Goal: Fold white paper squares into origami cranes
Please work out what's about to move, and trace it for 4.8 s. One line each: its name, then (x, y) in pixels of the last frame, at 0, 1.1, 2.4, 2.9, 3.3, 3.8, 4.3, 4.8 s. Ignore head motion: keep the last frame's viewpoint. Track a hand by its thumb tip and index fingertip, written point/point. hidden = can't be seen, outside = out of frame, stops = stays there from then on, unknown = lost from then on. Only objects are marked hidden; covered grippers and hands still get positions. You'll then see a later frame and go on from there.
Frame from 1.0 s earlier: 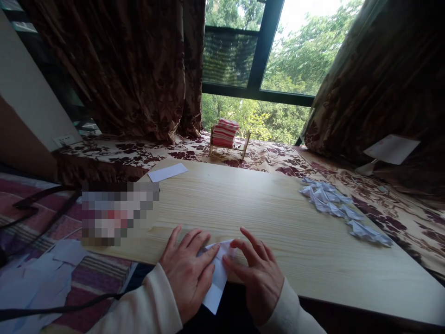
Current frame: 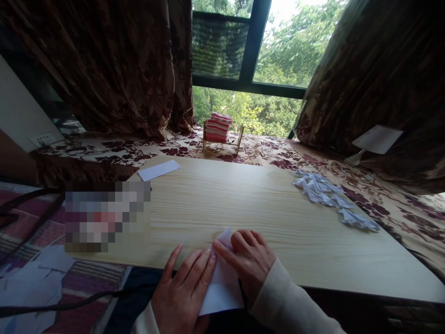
white origami paper sheet: (222, 280) (223, 266) (222, 267) (222, 267) (223, 269) (222, 270) (218, 267) (217, 269)
left hand: (207, 299)/(219, 260) (196, 277)/(212, 251) (203, 274)/(218, 259) (204, 271)/(218, 256) (202, 276)/(219, 263) (202, 278)/(218, 262) (156, 254)/(160, 222) (144, 244)/(146, 217)
right hand: (224, 255)/(213, 244) (242, 264)/(228, 246) (240, 256)/(229, 255) (232, 241)/(230, 244) (230, 244)/(236, 255) (230, 246)/(235, 257) (228, 254)/(232, 265) (229, 258)/(230, 266)

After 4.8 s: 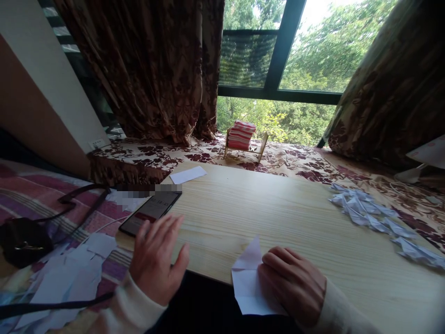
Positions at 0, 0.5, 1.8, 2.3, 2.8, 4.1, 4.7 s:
white origami paper sheet: (251, 281) (258, 283) (257, 284) (258, 286) (256, 283) (252, 287) (253, 289)
left hand: (183, 244)/(186, 219) (253, 292)/(258, 265) (246, 298)/(255, 266) (242, 284)/(251, 264) (240, 267)/(249, 256) (238, 280)/(249, 261) (239, 281)/(248, 263)
right hand: (265, 272)/(263, 281) (265, 272)/(269, 282) (270, 270)/(254, 254) (269, 278)/(255, 264) (270, 266)/(258, 252) (265, 269)/(254, 261) (260, 255)/(248, 240)

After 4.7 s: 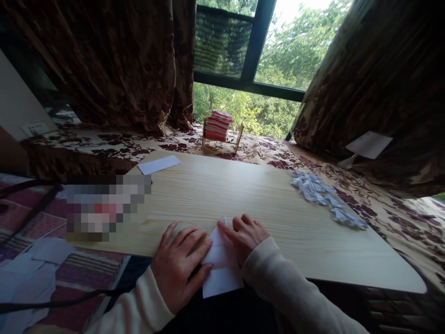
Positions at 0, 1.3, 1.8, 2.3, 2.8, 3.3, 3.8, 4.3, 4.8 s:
white origami paper sheet: (221, 264) (216, 258) (218, 258) (234, 217) (231, 217) (230, 221) (226, 220) (226, 219) (227, 215)
left hand: (207, 260)/(216, 242) (207, 239)/(208, 238) (210, 238)/(209, 238) (230, 209)/(219, 213) (226, 196)/(219, 210) (223, 195)/(223, 206) (223, 195)/(224, 201) (219, 192)/(224, 199) (223, 197)/(226, 192)

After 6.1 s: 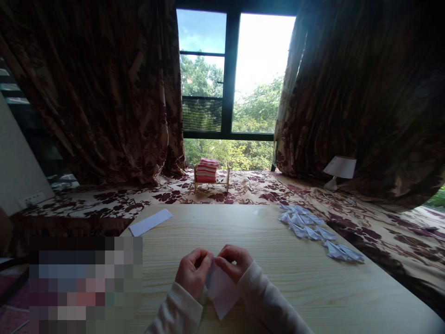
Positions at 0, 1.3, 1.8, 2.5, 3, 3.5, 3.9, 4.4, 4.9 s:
white origami paper sheet: (221, 286) (225, 270) (225, 286) (222, 277) (218, 286) (217, 236) (217, 241) (214, 248) (217, 252)
left hand: (215, 255)/(213, 264) (214, 257)/(210, 263) (217, 260)/(217, 271) (213, 257)/(213, 267) (210, 254)/(209, 265) (201, 245)/(202, 248) (204, 246)/(205, 249) (215, 255)/(214, 264) (214, 264)/(213, 277)
right hand: (216, 259)/(219, 267) (224, 245)/(224, 254) (218, 257)/(217, 263) (221, 250)/(224, 258) (216, 257)/(220, 265) (236, 232)/(227, 240) (212, 262)/(216, 260) (217, 253)/(218, 262) (234, 251)/(229, 243)

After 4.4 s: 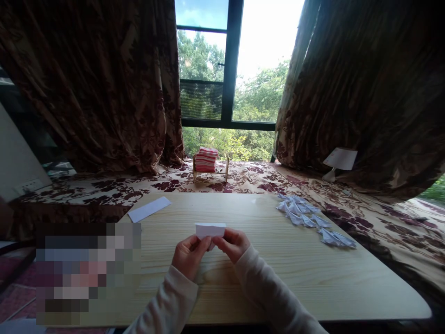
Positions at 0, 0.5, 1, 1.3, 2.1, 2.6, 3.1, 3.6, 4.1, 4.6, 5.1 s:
white origami paper sheet: (211, 233) (214, 237) (224, 282) (225, 292) (219, 296) stops
left hand: (212, 239)/(211, 248) (211, 247)/(209, 259) (210, 284)/(210, 274) (209, 294)/(219, 292) (214, 296)/(222, 290) (212, 291)/(220, 287) (211, 293)/(219, 290) (211, 293)/(219, 291) (211, 292)/(219, 290) (213, 295)/(220, 293) (214, 295)/(219, 301)
right hand: (214, 237)/(215, 245) (230, 236)/(226, 229) (233, 272)/(228, 267) (228, 272)/(227, 267) (222, 290)/(221, 298) (224, 293)/(223, 304) (223, 298)/(222, 307) (223, 303)/(221, 308) (224, 304)/(220, 308) (228, 307)/(219, 306) (229, 308)/(219, 307)

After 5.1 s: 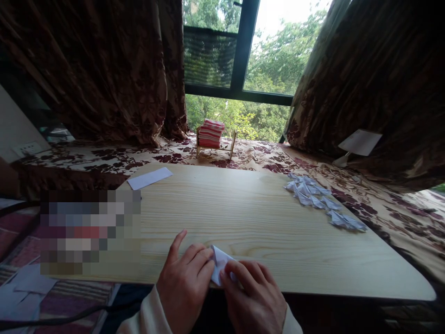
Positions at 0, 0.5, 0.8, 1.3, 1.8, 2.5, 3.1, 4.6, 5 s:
left hand: (216, 265)/(220, 270) (220, 269)/(230, 256) (219, 268)/(226, 258) (213, 271)/(221, 262) (216, 283)/(225, 265) (212, 284)/(223, 264) (210, 281)/(223, 263) (208, 287)/(223, 262) (214, 288)/(224, 262)
right hand: (230, 277)/(220, 275) (231, 278)/(218, 273) (231, 279)/(220, 273) (233, 278)/(221, 274) (236, 285)/(222, 274) (236, 280)/(221, 268) (233, 277)/(220, 267) (224, 263)/(213, 253) (217, 258)/(210, 251)

